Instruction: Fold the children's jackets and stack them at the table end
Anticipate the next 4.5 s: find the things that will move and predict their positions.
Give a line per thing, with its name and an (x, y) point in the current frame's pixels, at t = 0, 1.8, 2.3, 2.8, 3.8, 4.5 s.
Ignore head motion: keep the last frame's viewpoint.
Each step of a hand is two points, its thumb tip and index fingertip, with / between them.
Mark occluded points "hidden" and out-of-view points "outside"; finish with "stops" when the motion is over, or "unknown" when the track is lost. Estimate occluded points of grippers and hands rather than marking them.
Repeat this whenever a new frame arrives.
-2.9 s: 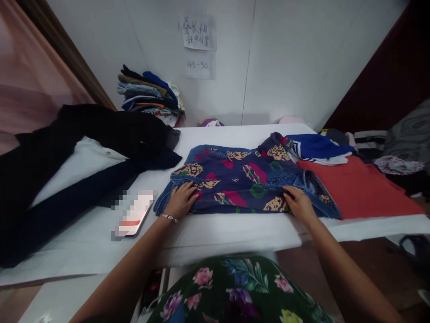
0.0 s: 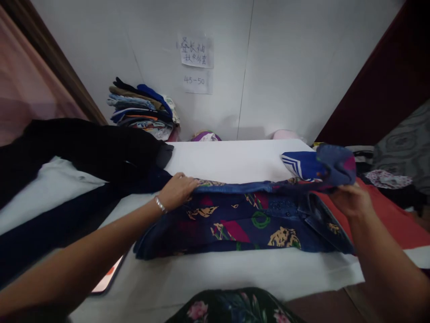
navy patterned jacket with denim trim: (245, 217) (232, 218) (230, 220) (235, 219) (237, 219) (246, 220)
left hand: (191, 190)/(197, 188) (182, 181)/(176, 187) (186, 185)/(183, 179) (194, 199)/(191, 189) (192, 198)/(192, 190) (219, 219)/(218, 207)

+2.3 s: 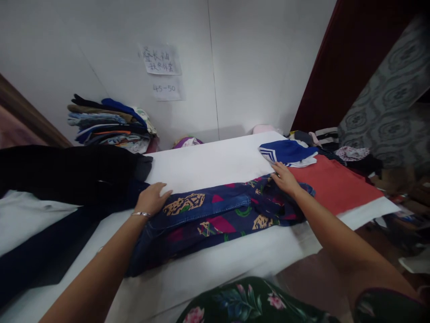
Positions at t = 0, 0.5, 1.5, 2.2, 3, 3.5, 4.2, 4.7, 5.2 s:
navy patterned jacket with denim trim: (218, 217) (224, 215) (225, 214) (231, 213) (228, 210) (228, 217) (234, 213) (235, 213) (227, 211)
left hand: (170, 193)/(166, 188) (180, 204)/(177, 196) (179, 204)/(178, 196) (206, 218)/(204, 207) (207, 235)/(218, 227) (198, 231)/(213, 225) (200, 226)/(195, 213) (202, 236)/(198, 238) (179, 191)/(174, 197)
right hand: (272, 175)/(270, 167) (266, 181)/(266, 177) (307, 191)/(307, 188) (312, 186)/(309, 182) (232, 254)/(220, 229) (265, 191)/(252, 181) (266, 187)/(264, 184) (268, 185)/(272, 185) (258, 177)/(262, 177)

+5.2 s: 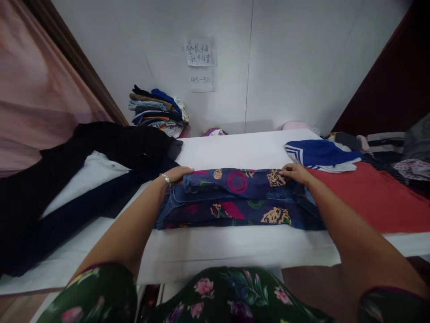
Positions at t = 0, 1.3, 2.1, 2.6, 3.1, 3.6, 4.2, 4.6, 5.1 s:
left hand: (199, 171)/(194, 176) (205, 178)/(201, 171) (217, 189)/(216, 179) unknown
right hand: (277, 173)/(281, 174) (283, 174)/(283, 171) (272, 173)/(271, 168) (267, 180)/(270, 173) (267, 181)/(272, 175) (235, 199)/(237, 188) (236, 199)/(237, 188) (237, 199)/(238, 188) (223, 199)/(225, 186)

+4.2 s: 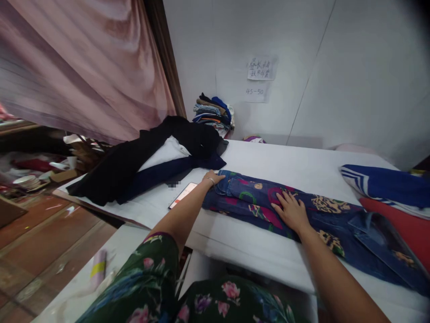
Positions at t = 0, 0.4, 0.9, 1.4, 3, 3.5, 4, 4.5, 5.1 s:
navy patterned jacket with denim trim: (279, 211) (275, 210) (274, 208) (273, 207) (316, 208) (315, 214) (318, 215) (321, 218) (315, 218)
left hand: (225, 176)/(215, 174) (230, 179)/(226, 176) (222, 179)/(220, 172) (219, 181)/(220, 176) (297, 198)/(293, 180) (307, 212)/(301, 195) (311, 219)/(304, 200) (308, 219)/(306, 201) (307, 214)/(303, 200)
right hand: (274, 204)/(276, 194) (275, 205)/(277, 195) (263, 198)/(265, 188) (246, 202)/(250, 190) unknown

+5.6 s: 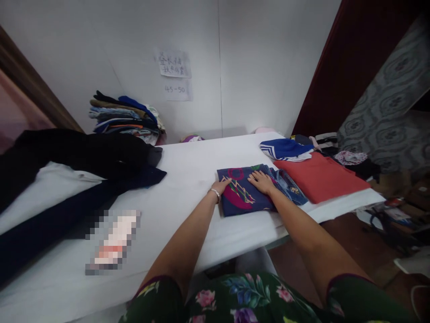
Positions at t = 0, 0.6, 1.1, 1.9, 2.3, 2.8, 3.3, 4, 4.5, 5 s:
navy patterned jacket with denim trim: (254, 189) (217, 195) stops
right hand: (248, 178)/(251, 174) (220, 191)/(222, 182) (236, 180)/(238, 173) (236, 179)/(237, 169) (224, 178)/(225, 167) (222, 178)/(224, 173) (223, 201)/(218, 189) (244, 208)/(231, 200) (241, 216)/(231, 202) (237, 202)/(233, 188)

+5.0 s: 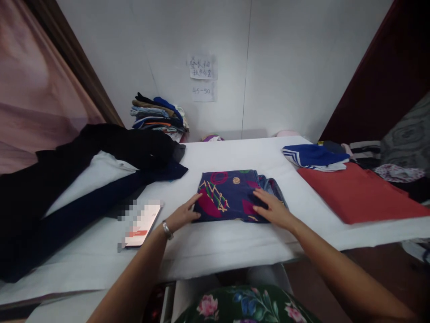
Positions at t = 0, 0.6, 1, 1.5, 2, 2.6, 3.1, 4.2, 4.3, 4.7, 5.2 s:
navy patterned jacket with denim trim: (236, 196) (237, 198) (236, 198) (236, 197) (236, 197) (229, 196) stops
left hand: (198, 210)/(202, 194) (210, 176)/(208, 173) (211, 176)/(207, 173) (210, 179)/(205, 175) (209, 181)/(200, 176) (201, 183)/(191, 179) stops
right hand: (256, 207)/(252, 192) (251, 174)/(252, 170) (251, 175)/(252, 167) (260, 169)/(261, 165) (264, 180)/(263, 173) (262, 174)/(261, 171) (247, 185)/(248, 178) (241, 178)/(241, 179) (241, 179)/(241, 178) (241, 180)/(241, 176) (242, 182)/(241, 174)

